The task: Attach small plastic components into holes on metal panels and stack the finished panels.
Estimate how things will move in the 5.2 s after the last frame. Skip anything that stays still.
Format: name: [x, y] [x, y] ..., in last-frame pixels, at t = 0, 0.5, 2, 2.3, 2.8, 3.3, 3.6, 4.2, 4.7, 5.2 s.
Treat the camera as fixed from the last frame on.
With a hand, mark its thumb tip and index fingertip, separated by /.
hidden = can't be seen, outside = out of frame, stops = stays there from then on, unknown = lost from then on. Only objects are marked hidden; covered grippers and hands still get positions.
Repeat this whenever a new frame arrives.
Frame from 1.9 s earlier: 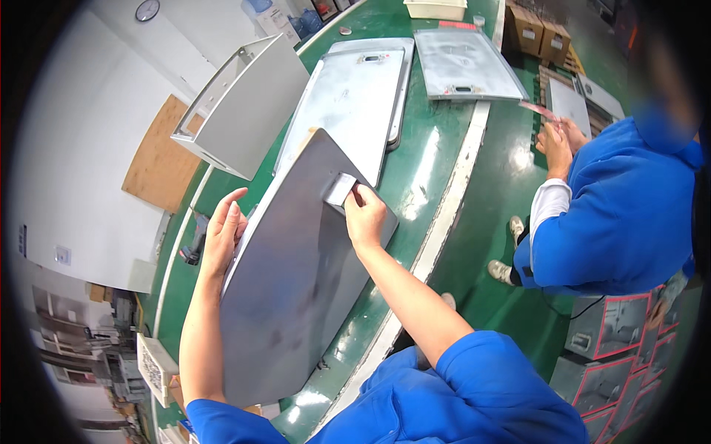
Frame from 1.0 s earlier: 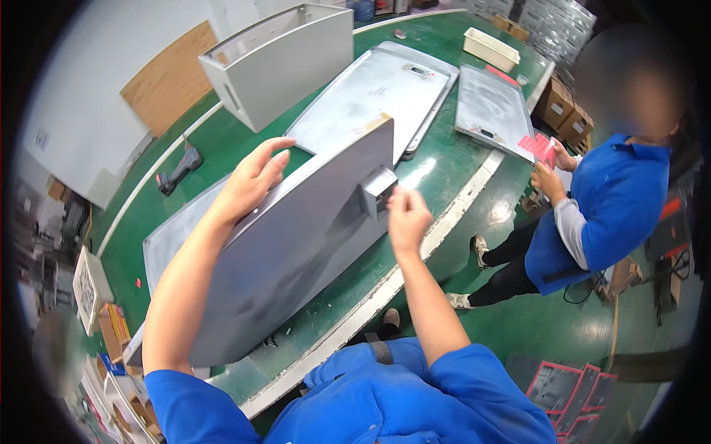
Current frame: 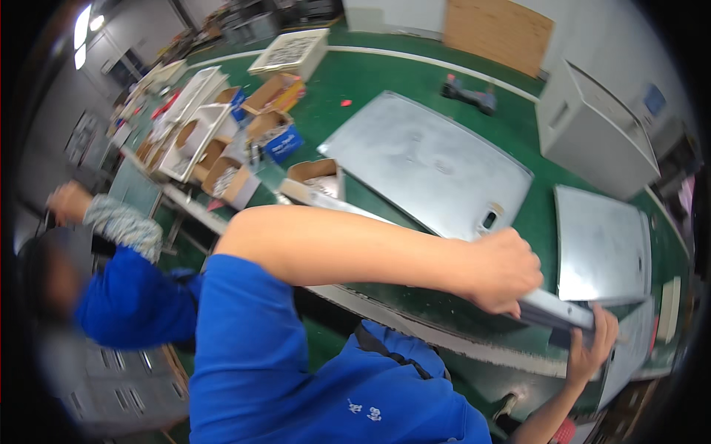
gray metal door panel with handle recess: [461, 283] [489, 270] outside outside hidden hidden hidden outside [575, 443] [574, 441]
left hand: [509, 313]/[511, 280] [507, 302]/[516, 288] outside unknown
right hand: [576, 326]/[597, 308] [584, 342]/[606, 331] outside outside outside unknown

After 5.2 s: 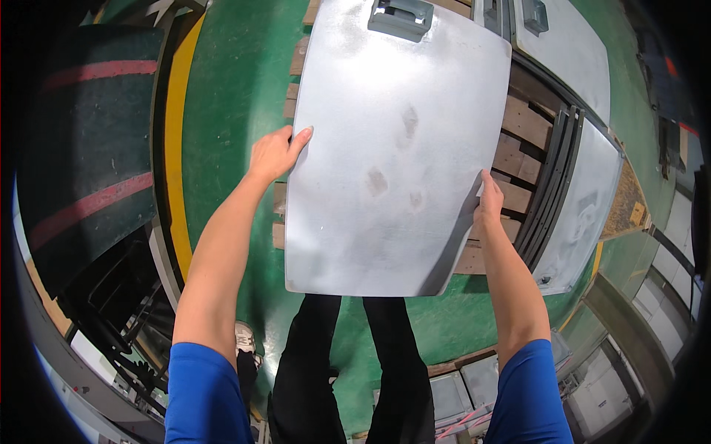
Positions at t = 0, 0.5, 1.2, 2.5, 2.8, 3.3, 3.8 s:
left hand: [309, 131]/[290, 144] [313, 133]/[286, 145] [302, 294]/[305, 292] outside outside outside outside
right hand: [484, 171]/[477, 175] [477, 173]/[479, 176] [428, 304]/[430, 295] outside outside outside outside

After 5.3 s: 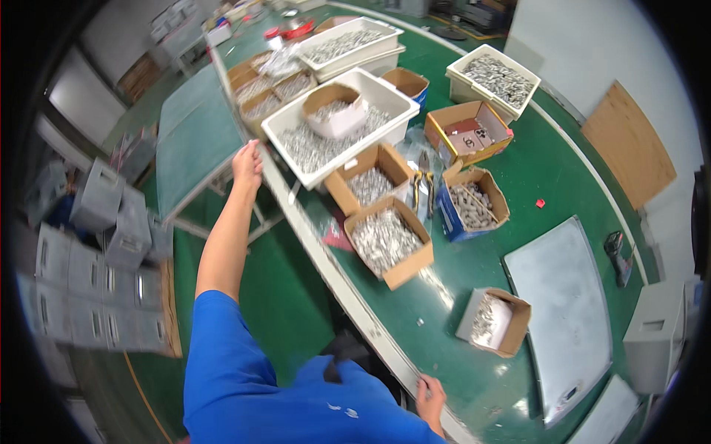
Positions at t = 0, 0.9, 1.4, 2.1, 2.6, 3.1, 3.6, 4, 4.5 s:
handful of small plastic plugs: hidden hidden [255, 114] hidden hidden hidden hidden hidden outside
left hand: [256, 140]/[261, 140] [266, 117]/[264, 110] [249, 99]/[263, 104] [256, 99]/[259, 102] [267, 122]/[267, 107] [266, 96]/[269, 98] [281, 86]/[286, 85] [354, 220]/[373, 214] outside
right hand: [426, 384]/[426, 379] [426, 383]/[430, 385] [429, 384]/[433, 386] [426, 377]/[430, 380] [421, 374]/[426, 377] [415, 369]/[419, 373] [414, 364]/[418, 369] [407, 369]/[413, 364] outside

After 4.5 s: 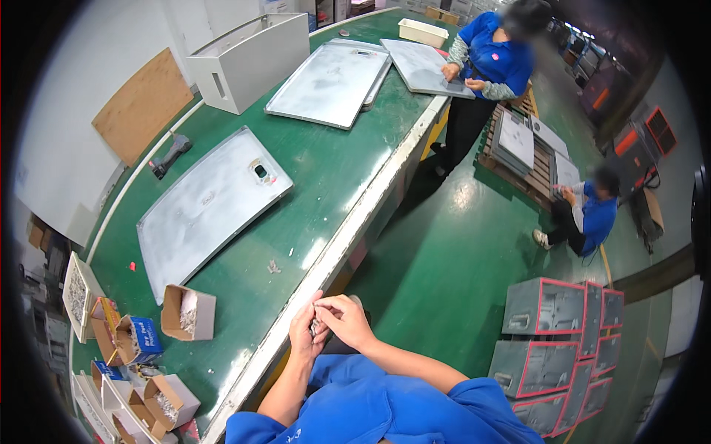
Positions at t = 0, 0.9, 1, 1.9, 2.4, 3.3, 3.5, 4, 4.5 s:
silver metal door panel with slot and red dot: [328, 83] [328, 83] [328, 83] [336, 98] [302, 170] [289, 237] stops
handful of small plastic plugs: [314, 327] [325, 157] [322, 152] hidden hidden hidden hidden [273, 302] [314, 260]
left hand: [310, 305]/[319, 293] [314, 146]/[320, 147] [312, 142]/[316, 146] [320, 132]/[322, 143] [265, 250]/[267, 265] [244, 320]/[245, 328] [242, 320]/[243, 328] [256, 287]/[265, 284] [300, 252]/[305, 249]
right hand: [320, 309]/[318, 304] [348, 104]/[346, 101] [355, 84]/[353, 83] [385, 47]/[390, 51] [388, 93]/[394, 101] [387, 154]/[393, 158] [387, 156]/[393, 160] [311, 245]/[307, 244] [312, 248]/[311, 251]

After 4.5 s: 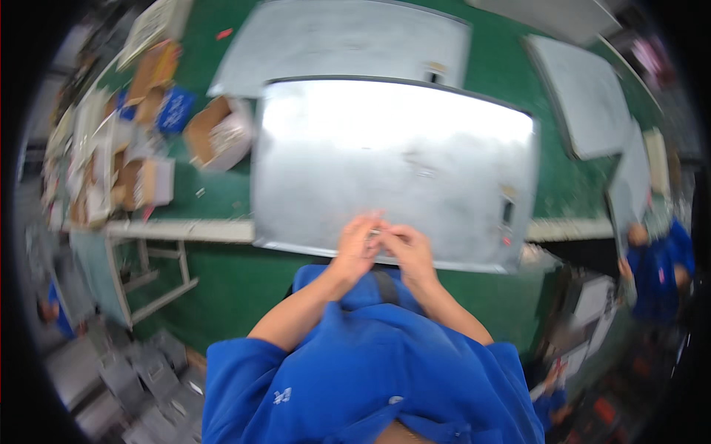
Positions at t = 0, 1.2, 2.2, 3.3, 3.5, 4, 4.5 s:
cardboard box full of white plastic plugs: [147, 183] [147, 183] [193, 191] stops
left hand: [371, 214]/[380, 213] [202, 182]/[205, 178] [224, 214]/[219, 204] [246, 213]/[246, 207] [248, 212]/[249, 207] stops
right hand: [382, 235]/[379, 232] [446, 181]/[451, 170] [199, 199]/[192, 199] [512, 243]/[514, 241] [513, 244]/[513, 243] stops

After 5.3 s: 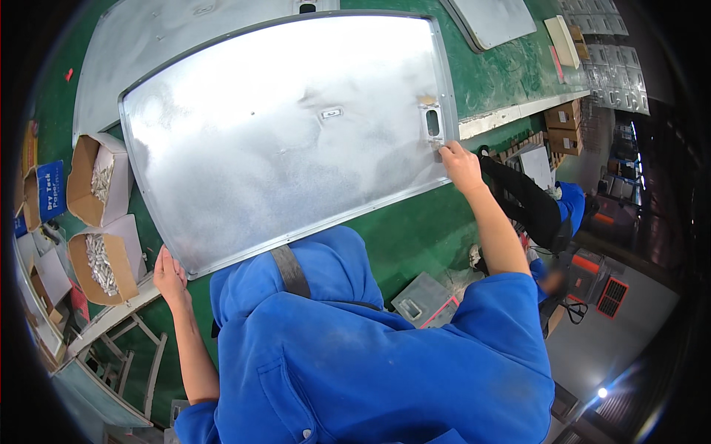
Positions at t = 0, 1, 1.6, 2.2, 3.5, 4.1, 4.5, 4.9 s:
small white plastic plug: hidden hidden hidden [112, 255] [299, 140] [295, 143] [301, 141] [306, 139]
right hand: [445, 157]/[445, 153] [444, 150]/[448, 153] [287, 158]/[278, 156] [119, 250]/[115, 252] [307, 143]/[305, 138] [297, 144]/[301, 141] [307, 145]/[304, 140] [312, 144]/[313, 134]

